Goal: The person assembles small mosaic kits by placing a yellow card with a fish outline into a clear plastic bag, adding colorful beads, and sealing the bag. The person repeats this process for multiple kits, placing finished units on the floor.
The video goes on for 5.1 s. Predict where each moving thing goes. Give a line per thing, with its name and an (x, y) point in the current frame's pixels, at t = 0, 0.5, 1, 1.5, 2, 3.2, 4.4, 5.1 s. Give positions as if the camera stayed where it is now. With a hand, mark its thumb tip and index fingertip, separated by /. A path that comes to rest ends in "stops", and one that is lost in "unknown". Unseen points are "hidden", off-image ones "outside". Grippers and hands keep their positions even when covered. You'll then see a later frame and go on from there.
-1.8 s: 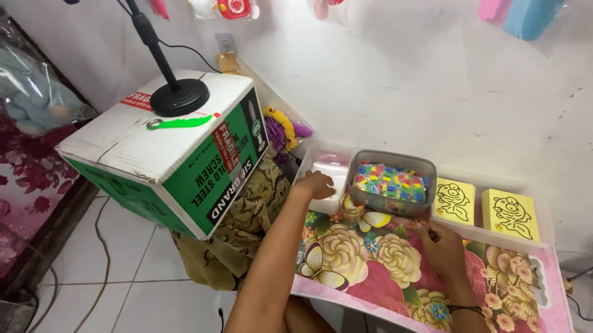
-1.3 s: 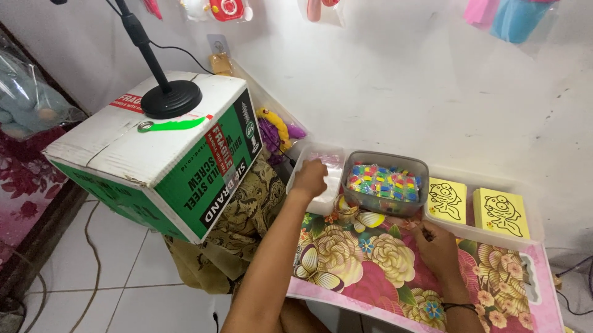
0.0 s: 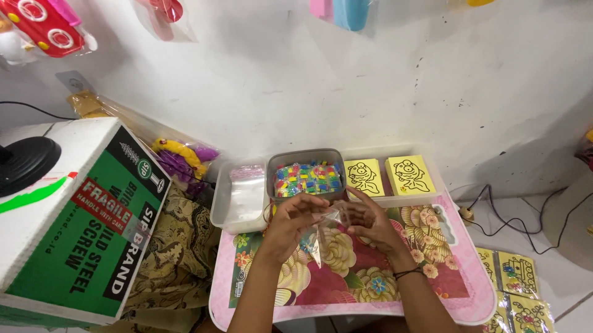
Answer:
clear plastic bag: (322, 231) (326, 233) (345, 223) (342, 222) (342, 222) (339, 221) (345, 215) (346, 215)
left hand: (319, 216)/(320, 201) (314, 214)/(315, 201) (328, 233)/(342, 211) (325, 220)/(336, 214) (325, 218)/(329, 226) (305, 211)/(312, 236) (325, 219)/(329, 219) (326, 219)/(329, 218)
right hand: (345, 233)/(348, 188) (353, 210)/(350, 213) (370, 199)/(369, 207) (361, 204)/(360, 210) (366, 200)/(365, 208) (371, 191)/(356, 201) (396, 176)/(401, 163) (371, 183)/(389, 180)

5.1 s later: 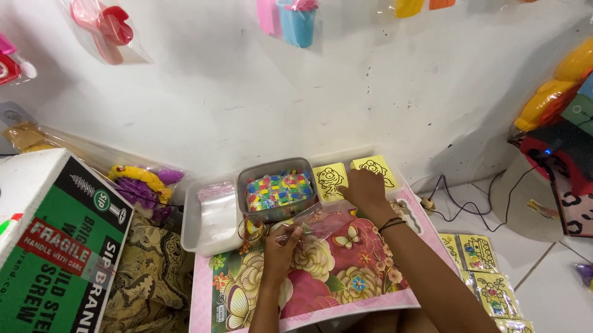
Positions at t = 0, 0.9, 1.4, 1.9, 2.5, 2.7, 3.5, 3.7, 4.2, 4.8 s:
clear plastic bag: (319, 224) (318, 225) (315, 223) (314, 221) (309, 222) (308, 222) (306, 220) (307, 220) (313, 227) (310, 225)
yellow fish card: (331, 180) (329, 181) (328, 176) (342, 165) (356, 192) (356, 195) (346, 208) (342, 214) (332, 222) (317, 222)
right hand: (340, 189)/(356, 184) (330, 190)/(351, 189) (331, 187)/(345, 176) (353, 172)/(360, 158) (376, 183)/(376, 175) (376, 188)/(378, 180) (367, 192)/(372, 184) (358, 197)/(361, 191) (334, 222)/(342, 195) (335, 213)/(339, 212)

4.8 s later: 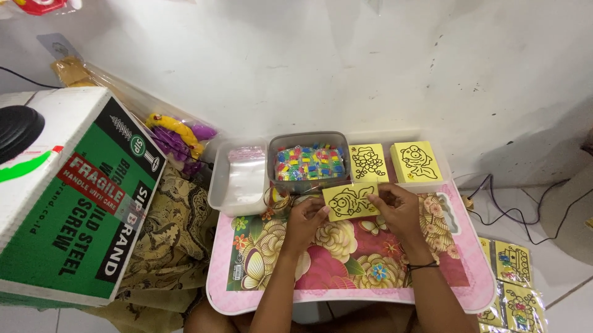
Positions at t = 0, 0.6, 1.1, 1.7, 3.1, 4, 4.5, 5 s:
yellow fish card: (351, 201) (340, 199) (335, 202) (333, 206) (334, 205) (331, 207) (330, 205) (334, 212)
left hand: (328, 208)/(329, 204) (328, 212)/(324, 200) (328, 213)/(325, 199) (331, 219)/(329, 208) (317, 202)/(326, 209) (315, 203)/(324, 209) (310, 199)/(322, 210) (320, 203)/(324, 199)
right hand: (368, 195)/(372, 194) (367, 196)/(367, 188) (362, 200)/(361, 189) (359, 206)/(358, 192) (360, 202)/(361, 191) (365, 197)/(360, 195) (394, 180)/(385, 192) (340, 162)/(335, 160)

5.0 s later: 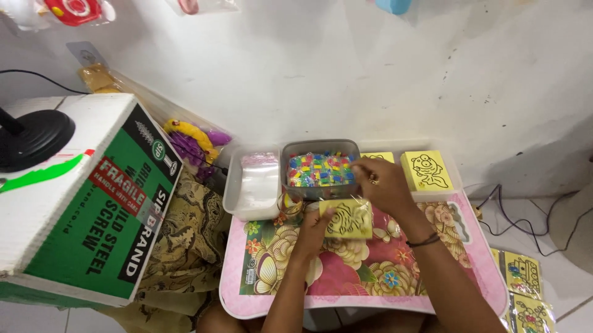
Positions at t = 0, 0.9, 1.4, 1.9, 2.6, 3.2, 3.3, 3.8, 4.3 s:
clear plastic bag: (354, 219) (356, 223) (358, 222) (354, 219) (353, 216) (357, 219) (358, 220) (359, 224) (361, 231)
strip of colorful bead packets: hidden (326, 175) (357, 182) (400, 200) (392, 207) (376, 212) (375, 212) (371, 212) (361, 221)
left hand: (333, 210)/(336, 206) (334, 211)/(341, 209) (329, 210)/(339, 217) (322, 209)/(331, 219) (326, 206)/(333, 218) (327, 209)/(338, 220) (328, 210)/(340, 220) (326, 212)/(337, 224) (334, 216)/(340, 228)
right hand: (356, 170)/(351, 168) (336, 189)/(317, 178) (366, 173)/(360, 163) (401, 205)/(407, 190) (399, 210)/(398, 194) (384, 217)/(390, 200) (381, 219)/(389, 202) (375, 219)/(382, 204) (362, 229)/(371, 225)

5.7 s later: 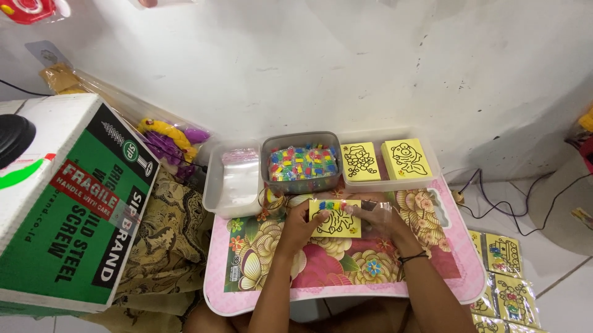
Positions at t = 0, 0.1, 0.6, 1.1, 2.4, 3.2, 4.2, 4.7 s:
strip of colorful bead packets: (332, 205) (333, 205) (332, 202) (331, 205) (330, 203) (331, 204) (328, 202) (319, 196)
left hand: (326, 213)/(328, 209) (327, 214)/(329, 210) (328, 213)/(331, 213) (327, 214)/(331, 216) (328, 207)/(325, 227) (327, 207)/(327, 225) (327, 204)/(317, 227) (316, 196)/(313, 220)
right hand: (347, 211)/(346, 207) (344, 209)/(345, 205) (345, 204)/(353, 210) (341, 204)/(345, 206) (341, 208)/(342, 200) (340, 214)/(341, 205) (347, 199)/(348, 205) (389, 179)/(385, 195)

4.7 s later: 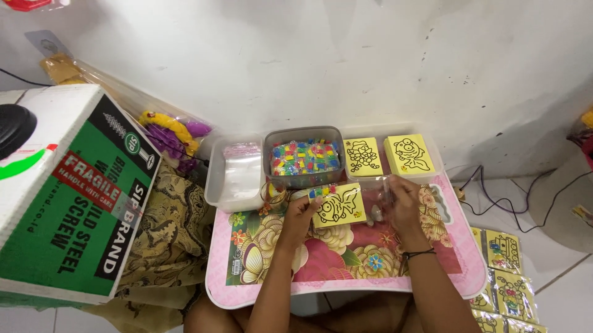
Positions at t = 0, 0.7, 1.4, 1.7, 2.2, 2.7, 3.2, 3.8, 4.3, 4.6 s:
clear plastic bag: (348, 203) (349, 203) (330, 220) (359, 204) (358, 202) (360, 201) (361, 200) (336, 215) (338, 212) (343, 206)
yellow fish card: (338, 205) (338, 205) (327, 221) (329, 218) (327, 218) (328, 219) (328, 218) (330, 216) (333, 213) (334, 208)
left hand: (319, 191)/(316, 215) (318, 194)/(328, 206) (307, 204)/(314, 203) (310, 205)/(314, 205) (316, 210)/(317, 202) (318, 210)/(315, 197) (318, 210)/(314, 194) (317, 207)/(316, 191) (318, 199)/(314, 219) (321, 196)/(319, 218)
right hand: (392, 175)/(387, 191) (405, 170)/(399, 185) (292, 194)/(271, 184) (291, 209)/(280, 199) (283, 207)/(282, 199) (284, 202)/(277, 197) (283, 201)/(278, 199) (283, 196)/(277, 195) (302, 183)/(298, 181) (364, 177)/(363, 174)

